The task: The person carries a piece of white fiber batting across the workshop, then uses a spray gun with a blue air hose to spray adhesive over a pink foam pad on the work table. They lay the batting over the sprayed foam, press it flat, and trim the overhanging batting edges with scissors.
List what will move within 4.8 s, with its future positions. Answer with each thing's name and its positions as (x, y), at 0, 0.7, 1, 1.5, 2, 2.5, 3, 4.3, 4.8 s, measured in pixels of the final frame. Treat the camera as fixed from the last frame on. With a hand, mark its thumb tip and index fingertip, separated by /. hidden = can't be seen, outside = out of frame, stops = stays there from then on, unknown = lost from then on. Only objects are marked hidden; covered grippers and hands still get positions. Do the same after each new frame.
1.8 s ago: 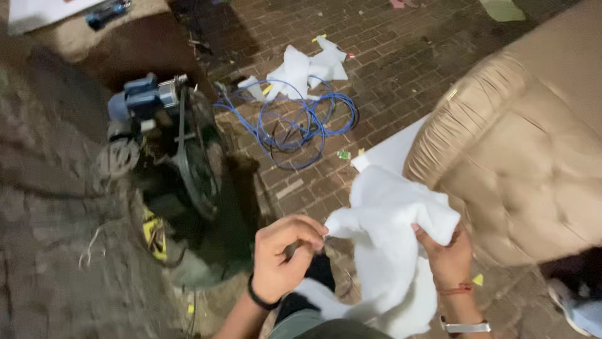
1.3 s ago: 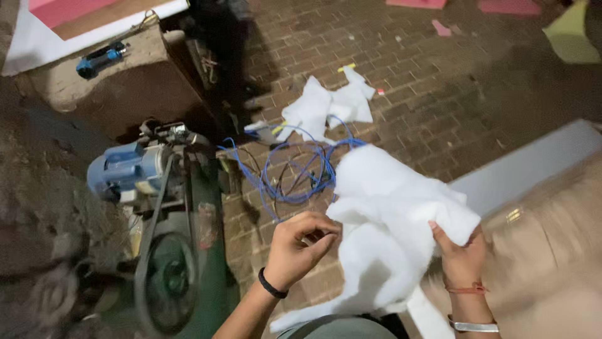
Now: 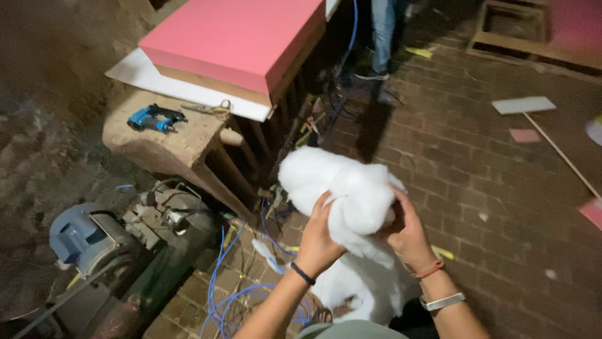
white fiber batting: (346, 207) (394, 135) (397, 165) (345, 116) stops
blue air hose: (354, 33) (354, 33) (354, 33) (354, 33) (354, 33) (354, 33) outside outside (355, 8)
left hand: (358, 237)/(341, 195) (360, 168)/(356, 141) (371, 183)/(359, 163) (350, 98)/(340, 94) outside outside outside outside/(331, 1) (349, 59)/(352, 74)
right hand: (375, 235)/(384, 188) (406, 113)/(394, 116) (416, 90)/(406, 93) (382, 23)/(376, 27) outside outside outside outside outside

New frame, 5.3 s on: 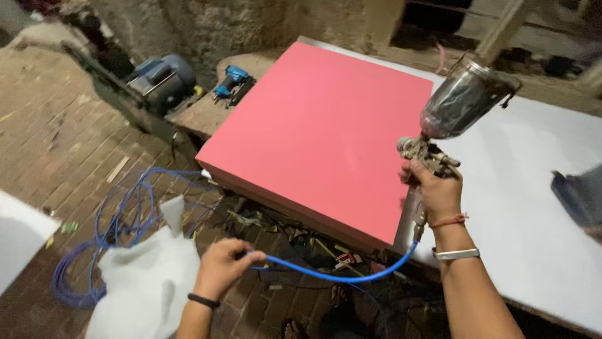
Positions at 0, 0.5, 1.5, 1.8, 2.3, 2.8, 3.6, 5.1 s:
metal spray gun: (431, 146) (301, 127) (308, 50) (329, 22) (362, 26) (420, 44) (505, 84) (427, 268)
blue air hose: (343, 280) (296, 252) (294, 195) (302, 170) (318, 166) (351, 179) (392, 210) outside
left hand: (262, 256)/(251, 253) (214, 222)/(200, 225) (206, 172)/(203, 175) (222, 172)/(223, 170) (245, 170)/(246, 169) (277, 173)/(277, 170) (323, 194)/(323, 190) (233, 280)/(241, 264)
right hand: (413, 163)/(412, 159) (300, 148)/(300, 146) (304, 71)/(307, 73) (321, 42)/(325, 44) (351, 38)/(355, 41) (404, 58)/(408, 60) (481, 97)/(482, 99) (412, 273)/(418, 271)

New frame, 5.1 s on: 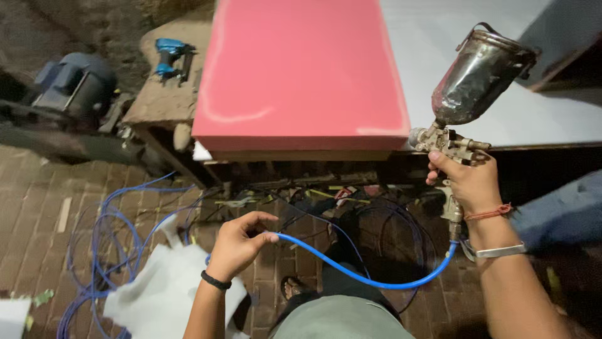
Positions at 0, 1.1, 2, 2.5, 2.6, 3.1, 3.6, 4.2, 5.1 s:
metal spray gun: (451, 137) (277, 49) outside outside (332, 2) (342, 15) outside (349, 38) (360, 121)
blue air hose: (367, 281) (291, 207) (304, 156) (324, 148) (333, 156) (338, 159) (337, 137) (283, 188) (204, 217)
left hand: (275, 237)/(274, 222) (207, 240)/(198, 227) (231, 194)/(224, 186) (248, 182)/(241, 172) (254, 179)/(247, 169) (259, 174)/(252, 161) (260, 168)/(254, 158) (242, 187)/(241, 174) (176, 69)/(176, 76)
right hand: (433, 153)/(436, 150) (271, 77)/(274, 71) (296, 19)/(299, 21) (320, 21)/(322, 22) (327, 27)/(329, 31) (337, 39)/(341, 45) outside (345, 51)/(341, 54) (351, 122)/(353, 131)

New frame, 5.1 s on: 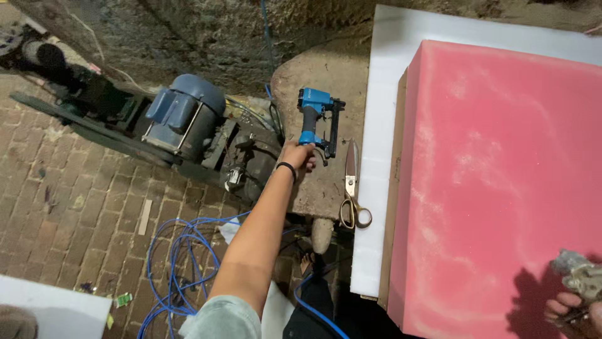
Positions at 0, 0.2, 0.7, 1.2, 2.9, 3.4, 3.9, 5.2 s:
metal spray gun: (581, 275) (591, 297) (601, 306) (597, 319) hidden hidden (538, 315) outside
blue air hose: (315, 313) (318, 306) (334, 315) (345, 332) hidden hidden outside (521, 326)
blue pneumatic staple gun: (318, 119) (322, 116) (326, 141) (332, 173) (294, 217) hidden hidden hidden
left hand: (319, 136)/(315, 142) (322, 124)/(319, 136) (313, 168)/(301, 155) (326, 202)/(311, 185) (305, 216)/(297, 226) (306, 195)/(303, 197) (295, 281)/(298, 270) (366, 307)/(364, 304)
right hand: (569, 274)/(554, 274) (575, 286)/(560, 286) (593, 317)/(568, 312) outside/(570, 330) unknown

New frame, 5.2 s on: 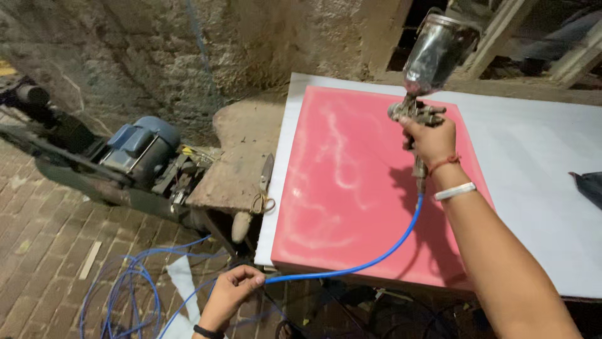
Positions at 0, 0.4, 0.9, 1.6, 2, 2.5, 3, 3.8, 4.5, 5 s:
metal spray gun: (419, 105) (475, 100) (550, 113) outside (541, 291) (498, 230) (483, 204) (460, 131) (508, 157) (526, 241)
blue air hose: (362, 266) (390, 253) (467, 262) outside outside outside outside (407, 299) (448, 325) outside
left hand: (261, 279)/(262, 279) (288, 277)/(289, 269) (357, 280)/(352, 273) (393, 337)/(388, 320) (328, 337)/(324, 321) (283, 331)/(280, 318) (301, 306)/(297, 294) (289, 289)/(284, 283) (326, 276)/(319, 268) (354, 285)/(352, 271)
right hand: (401, 120)/(405, 123) (455, 114)/(459, 119) (527, 125)/(530, 127) (597, 333)/(599, 329) (526, 316)/(526, 315) (478, 254)/(479, 251) (472, 230)/(473, 230) (443, 149)/(446, 150) (492, 174)/(495, 176) (512, 267)/(509, 266)

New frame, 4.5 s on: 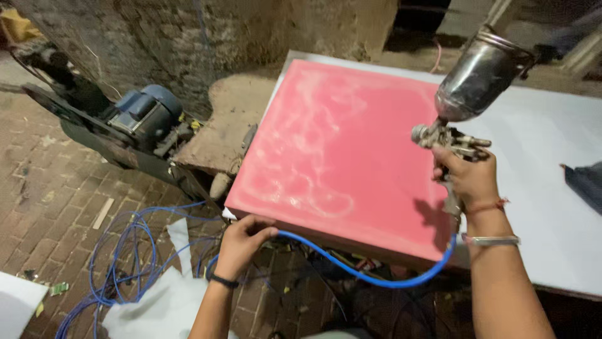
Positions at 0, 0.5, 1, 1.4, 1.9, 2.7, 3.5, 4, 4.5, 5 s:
metal spray gun: (450, 132) (453, 210) (454, 105) (497, 153) (497, 251) (527, 144) (523, 239) (471, 180) (462, 212) (412, 145)
blue air hose: (372, 281) outside (367, 254) (387, 281) outside (407, 273) outside (386, 320) outside (356, 304)
left hand: (274, 231)/(271, 224) (298, 241)/(300, 229) (267, 227)/(265, 220) (292, 228)/(290, 220) (324, 249)/(326, 237) (307, 234)/(303, 227) (333, 252)/(335, 238) (295, 242)/(294, 230) (303, 260)/(302, 243) (265, 247)/(264, 235)
right hand: (434, 147)/(438, 150) (435, 233)/(436, 234) (436, 123)/(440, 127) (474, 169)/(478, 170) (470, 272)/(472, 271) (499, 157)/(504, 161) (499, 255)/(500, 255) (449, 197)/(454, 200) (448, 236)/(452, 240) (397, 171)/(398, 173)

